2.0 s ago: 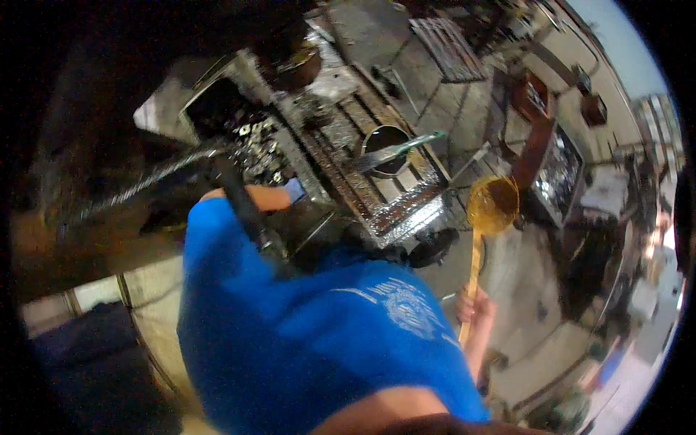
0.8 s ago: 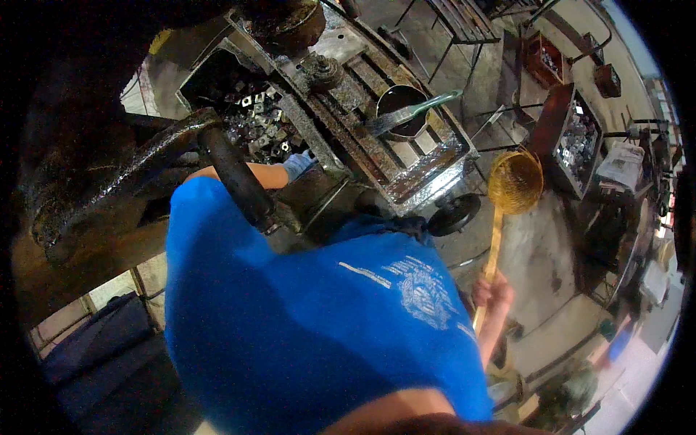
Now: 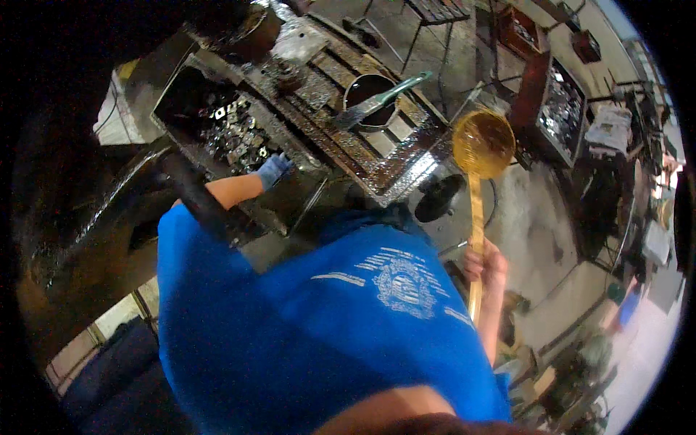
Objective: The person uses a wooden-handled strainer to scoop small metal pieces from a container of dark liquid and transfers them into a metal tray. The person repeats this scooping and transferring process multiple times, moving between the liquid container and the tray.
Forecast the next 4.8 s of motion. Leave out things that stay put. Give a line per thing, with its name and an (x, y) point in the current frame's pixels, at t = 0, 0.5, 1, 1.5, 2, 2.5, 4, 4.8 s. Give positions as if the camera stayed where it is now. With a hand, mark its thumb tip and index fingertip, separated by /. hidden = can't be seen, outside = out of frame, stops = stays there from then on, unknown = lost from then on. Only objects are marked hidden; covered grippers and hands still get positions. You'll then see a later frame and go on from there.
yellow mesh strainer with wooden handle: (475, 177) (471, 175) (459, 177) (440, 187) (430, 184) (437, 181) stops
handful of square metal nuts: hidden hidden (245, 149) (439, 149) (406, 148) (421, 142) stops
left hand: (284, 166)/(289, 164) (274, 173)/(283, 163) (259, 156)/(255, 149) (437, 173)/(441, 159) (259, 182)/(259, 172) (297, 176)/(297, 167) (289, 177)/(289, 170) (283, 174)/(283, 168)
right hand: (488, 251)/(474, 240) (483, 259)/(467, 248) (491, 249)/(469, 237) (497, 240)/(466, 235) (500, 239)/(462, 237) (485, 252)/(460, 245) (479, 260)/(455, 248) (468, 261)/(451, 250)

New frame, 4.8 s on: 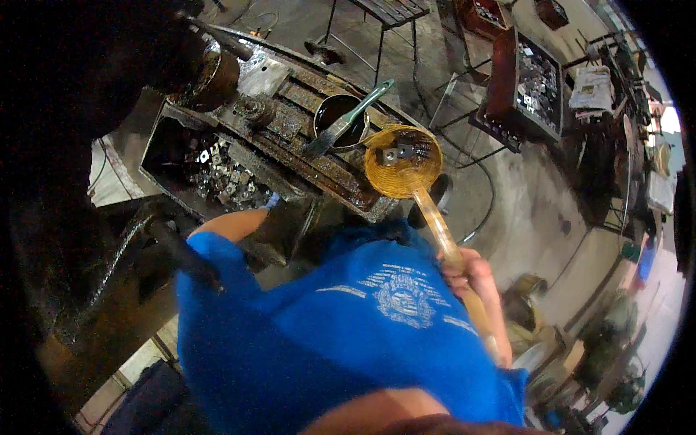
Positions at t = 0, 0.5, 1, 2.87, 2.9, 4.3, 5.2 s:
left hand: (275, 204)/(274, 198) (269, 201)/(268, 195) (268, 200)/(267, 194) (302, 159)/(301, 146) (257, 155)/(256, 147) (276, 211)/(280, 202) (262, 202)/(264, 192)
right hand: (462, 264)/(444, 255) (461, 265)/(442, 257) (458, 268)/(440, 258) (469, 237)/(444, 236) (467, 239)/(443, 237) (472, 247)/(445, 246) (472, 247)/(446, 245)

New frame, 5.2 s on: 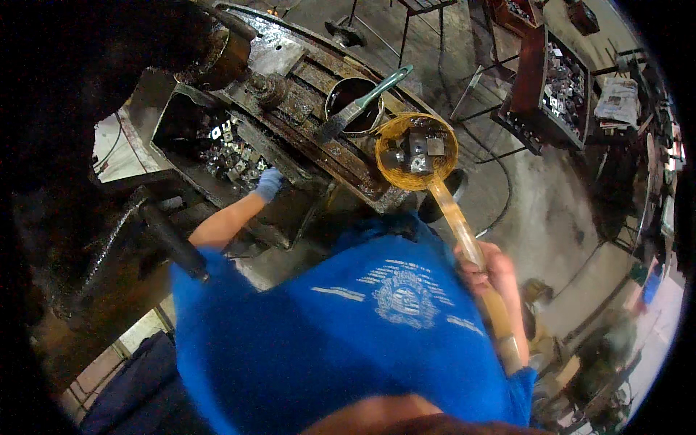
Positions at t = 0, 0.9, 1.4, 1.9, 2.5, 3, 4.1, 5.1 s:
left hand: (278, 180)/(281, 169) (420, 158)/(433, 138) (266, 183)/(256, 165) (280, 185)/(282, 183) (281, 186)/(283, 186) (279, 178)/(282, 177) (283, 173)/(286, 171) (285, 163)/(279, 164)

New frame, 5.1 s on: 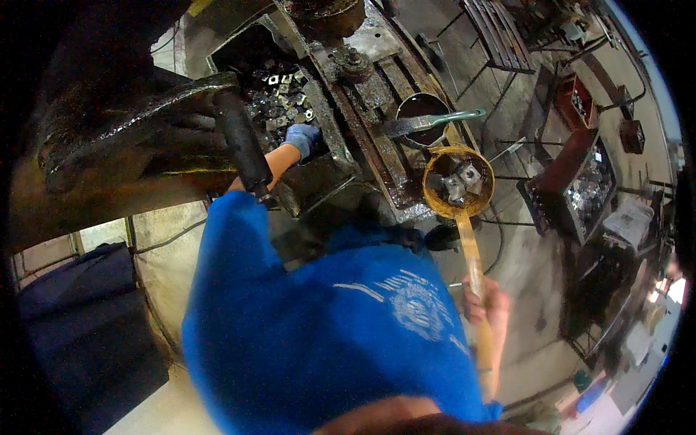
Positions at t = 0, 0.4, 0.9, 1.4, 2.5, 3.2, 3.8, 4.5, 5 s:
handful of square metal nuts: hidden hidden (330, 150) (473, 176) (457, 183) (462, 180) stops
left hand: (320, 139)/(313, 138) (321, 144)/(312, 140) (352, 156)/(346, 140) (482, 181)/(488, 165) (376, 119)/(375, 112) (308, 159)/(310, 158) (303, 156)/(305, 155) (291, 159)/(294, 159) (290, 126)/(291, 99)

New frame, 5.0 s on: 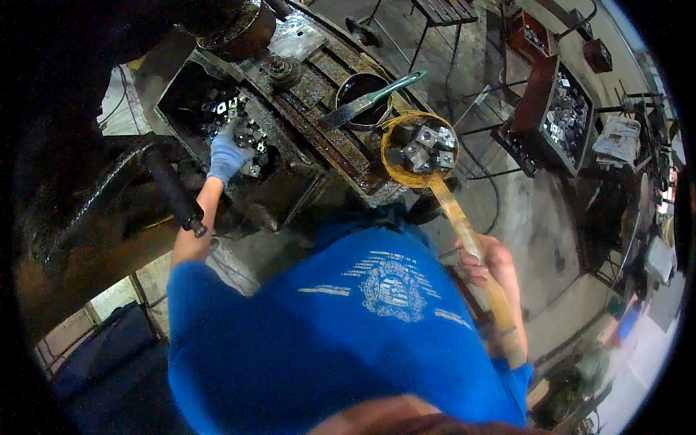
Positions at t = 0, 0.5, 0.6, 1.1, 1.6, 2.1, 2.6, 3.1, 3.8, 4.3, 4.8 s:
handful of square metal nuts: (241, 141) (397, 141) (409, 144) (404, 147) hidden hidden hidden hidden hidden hidden hidden
handful of square metal nuts: hidden hidden hidden hidden hidden hidden hidden hidden hidden (261, 159) (413, 150)
left hand: (250, 145)/(243, 120) (404, 152)/(389, 112) (411, 149)/(399, 111) (402, 156)/(412, 123) (417, 149)/(425, 134) (263, 164)/(269, 155) (286, 167)/(287, 159) (291, 148)/(292, 142) (287, 155)/(284, 147) (281, 156)/(268, 139) (427, 181)/(436, 138)
right hand: (489, 251)/(460, 244) (487, 251)/(461, 243) (485, 251)/(460, 242) (485, 248)/(461, 241) (491, 240)/(463, 239) (503, 238)/(468, 241) (495, 245)/(463, 246) (500, 237)/(466, 241) (490, 244)/(464, 245) (485, 249)/(458, 244) (479, 248)/(456, 243)

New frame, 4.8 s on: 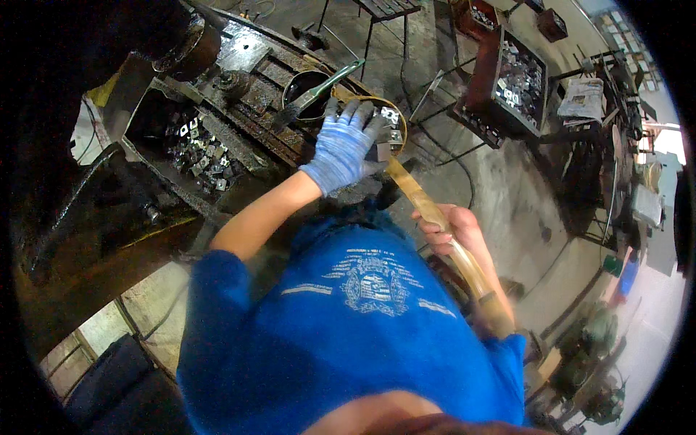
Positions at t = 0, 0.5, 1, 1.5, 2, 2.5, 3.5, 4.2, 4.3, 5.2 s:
yellow mesh strainer with wooden handle: (393, 166) (394, 165) (393, 165) (390, 162) (389, 162) (389, 164) (386, 169) (508, 232) (514, 239) (502, 293)
left hand: (381, 161)/(382, 118) (374, 159)/(386, 122) (379, 178)/(388, 147) (370, 170)/(377, 143) (375, 138)/(380, 112) (370, 127)/(376, 105) (417, 187)/(431, 181) (499, 256)/(499, 258) (504, 261)/(503, 263) (523, 255)/(516, 249)
right hand: (444, 214)/(420, 214) (444, 212)/(417, 214) (443, 209)/(417, 208) (444, 211)/(416, 210) (445, 213)/(417, 210) (443, 218)/(414, 213) (436, 266)/(418, 247) (488, 315)/(488, 296) (491, 316)/(493, 298) (477, 311)/(480, 306)

